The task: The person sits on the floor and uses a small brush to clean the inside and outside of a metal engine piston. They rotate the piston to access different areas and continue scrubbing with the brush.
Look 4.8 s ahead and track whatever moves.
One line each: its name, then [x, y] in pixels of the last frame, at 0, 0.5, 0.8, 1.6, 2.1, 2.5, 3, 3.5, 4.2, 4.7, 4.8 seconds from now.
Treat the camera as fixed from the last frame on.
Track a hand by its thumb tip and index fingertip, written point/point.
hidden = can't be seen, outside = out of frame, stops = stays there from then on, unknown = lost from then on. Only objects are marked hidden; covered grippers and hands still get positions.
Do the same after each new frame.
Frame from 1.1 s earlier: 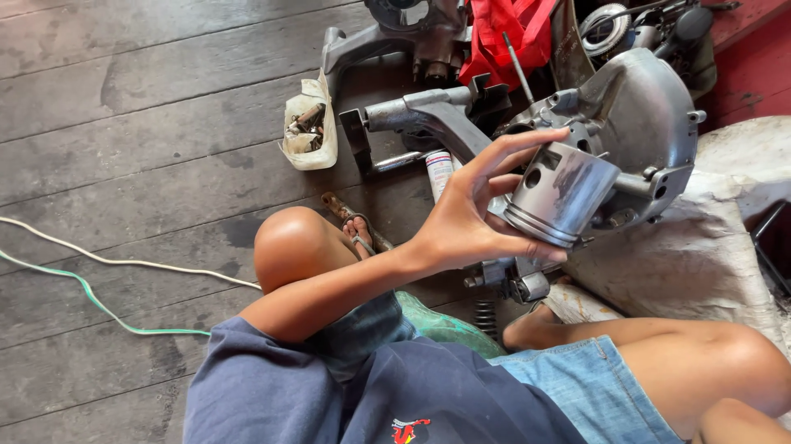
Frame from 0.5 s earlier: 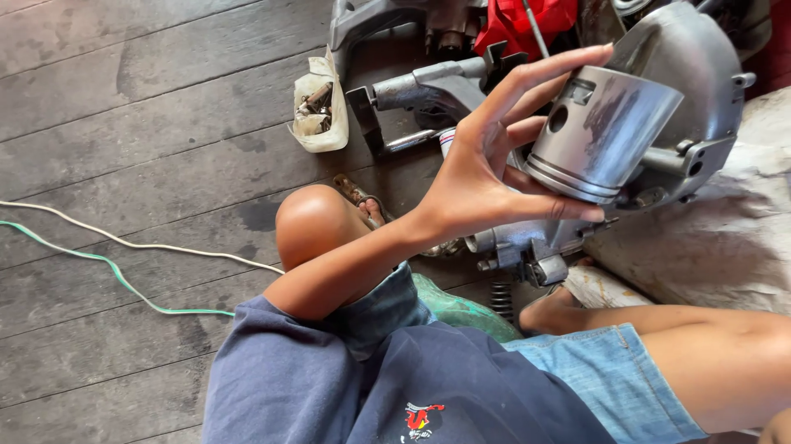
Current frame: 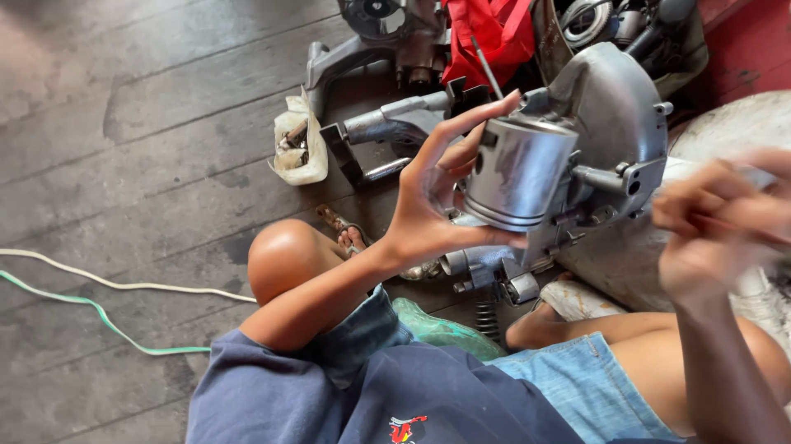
silver metal engine piston: [519, 173] [529, 176] [530, 176] [514, 175] [516, 176] [513, 173] [507, 175] [507, 174] [505, 177] [510, 191] [511, 186]
small pink-handled brush: hidden [576, 250] [550, 227] [578, 192] [567, 196] [517, 230] [559, 182] [521, 218] [514, 224] [574, 173] [532, 209]
left hand: [519, 252]/[499, 107] [535, 244]/[514, 110] [538, 233]/[517, 118] [524, 219]/[506, 151] [527, 224]/[509, 149] [529, 227]/[508, 146] [522, 224]/[504, 139] [522, 216]/[508, 142] [524, 222]/[508, 146] [521, 248]/[499, 144] [522, 241]/[499, 137]
right hand: [752, 201]/[730, 163] [617, 235]/[600, 228] [590, 221]/[573, 210] [602, 191]/[608, 171] [590, 197]/[595, 179] [536, 230]/[543, 219] [578, 184]/[584, 171] [541, 220]/[541, 203] [542, 224]/[532, 211] [599, 174]/[598, 161] [555, 223]/[557, 196]

